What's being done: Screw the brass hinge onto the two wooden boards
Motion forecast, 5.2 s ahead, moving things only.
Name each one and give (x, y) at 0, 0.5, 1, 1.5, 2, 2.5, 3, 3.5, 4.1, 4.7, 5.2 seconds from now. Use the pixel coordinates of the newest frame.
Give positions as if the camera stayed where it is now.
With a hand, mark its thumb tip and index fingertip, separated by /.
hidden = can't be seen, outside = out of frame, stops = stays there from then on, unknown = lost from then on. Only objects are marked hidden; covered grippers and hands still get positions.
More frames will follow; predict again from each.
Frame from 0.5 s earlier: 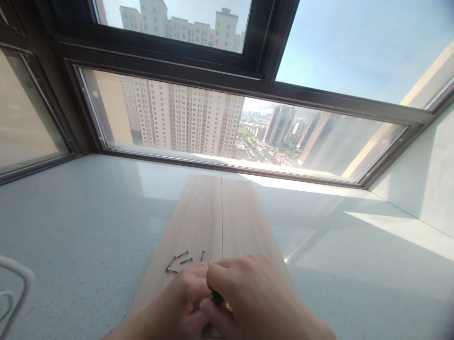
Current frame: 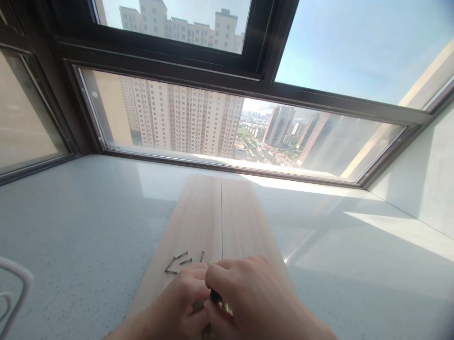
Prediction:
left hand: (214, 305)/(212, 321) (213, 306)/(210, 319) (217, 306)/(205, 320) (217, 301)/(209, 318) (217, 302)/(215, 318) (213, 308)/(219, 314) (207, 307)/(213, 308) (212, 303)/(216, 309) (213, 303)/(212, 311) (214, 300)/(208, 315) (216, 300)/(217, 309)
right hand: (216, 309)/(222, 304) (218, 312)/(221, 305) (218, 310)/(222, 300) (208, 306)/(224, 299) (207, 306)/(223, 298) (206, 307)/(224, 300) (214, 303)/(229, 300) (210, 301)/(224, 300) (215, 304)/(226, 302) (212, 302)/(226, 299) (214, 295)/(228, 300)

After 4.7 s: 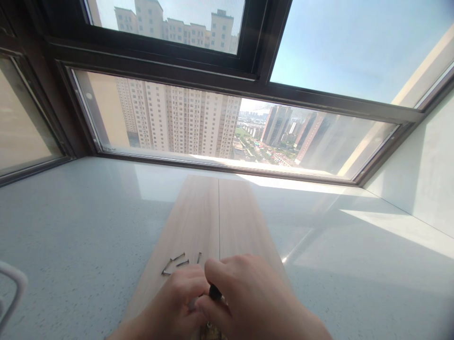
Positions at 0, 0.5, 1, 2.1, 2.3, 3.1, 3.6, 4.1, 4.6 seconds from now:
black-handled screwdriver: (214, 292) (214, 292) (211, 298) (212, 299) (212, 299) (212, 298) (212, 295) (212, 300) (211, 301)
left hand: (210, 301)/(205, 316) (213, 302)/(214, 311) (211, 297)/(211, 313) stops
right hand: (208, 304)/(222, 300) (210, 296)/(223, 300) (209, 302)/(219, 303) (211, 309)/(217, 302) (205, 304)/(216, 302) (211, 312)/(212, 301) (205, 307)/(214, 298) (205, 308)/(213, 302) (202, 312)/(210, 300)

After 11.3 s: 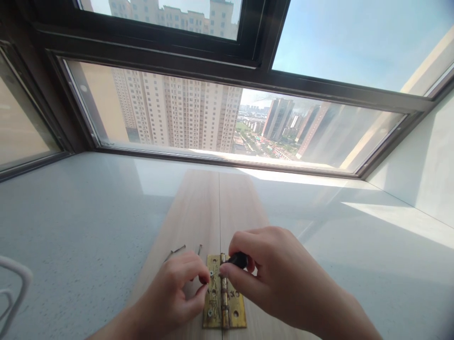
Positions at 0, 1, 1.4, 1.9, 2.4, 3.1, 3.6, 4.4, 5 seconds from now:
black-handled screwdriver: (236, 262) (238, 260) (242, 257) (239, 261) (236, 271) (228, 272) (228, 268) (222, 271) (218, 276)
small metal screw: (209, 280) (213, 291) (213, 290) (215, 292) (213, 289) hidden hidden hidden hidden
left hand: (202, 283)/(205, 289) (208, 288)/(213, 296) (208, 286)/(212, 296) (211, 288)/(213, 298) (206, 287)/(206, 294) (207, 289)/(212, 292) (209, 291)/(212, 299) (209, 296)/(210, 300) (213, 291)/(210, 302)
right hand: (230, 264)/(242, 273) (232, 263)/(242, 272) (235, 259)/(247, 268) (234, 263)/(246, 271) (227, 275)/(247, 282) (223, 279)/(234, 285) (224, 275)/(239, 281) (214, 273)/(234, 282) (216, 287)/(229, 290)

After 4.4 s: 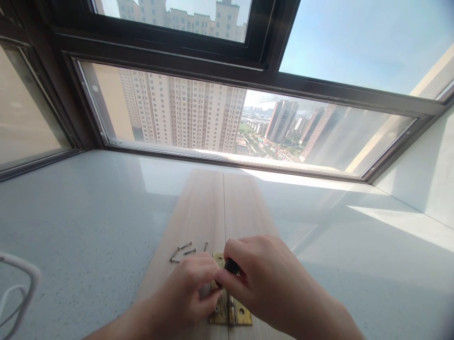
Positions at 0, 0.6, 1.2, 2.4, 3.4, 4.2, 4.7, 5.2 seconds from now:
black-handled screwdriver: (231, 267) (228, 272) (223, 277) (222, 281) hidden (223, 293) stops
left hand: (216, 292)/(217, 297) (220, 288)/(217, 299) (222, 287)/(216, 303) (221, 287)/(215, 305) (221, 285)/(213, 303) (221, 289)/(219, 307) (219, 293)/(216, 308) unknown
right hand: (223, 269)/(243, 279) (226, 282)/(239, 286) (216, 286)/(235, 283) (213, 285)/(225, 285) (222, 282)/(225, 291) (229, 297)/(226, 289) (221, 299)/(226, 289) (219, 301)/(223, 289)

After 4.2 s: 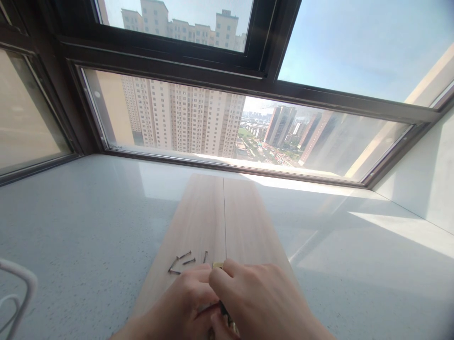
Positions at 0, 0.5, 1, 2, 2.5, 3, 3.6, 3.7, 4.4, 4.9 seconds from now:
black-handled screwdriver: (223, 308) (224, 307) (223, 310) (222, 310) (222, 309) (225, 305) (223, 305) (225, 306) (228, 291) (229, 287)
right hand: (229, 312)/(226, 303) (221, 315)/(226, 303) (219, 317)/(224, 304) (219, 313)/(224, 307) (225, 316)/(228, 309) (227, 313)/(226, 306) (230, 313)/(217, 304) (230, 315)/(225, 311) (230, 304)/(244, 306) (222, 305)/(235, 297)

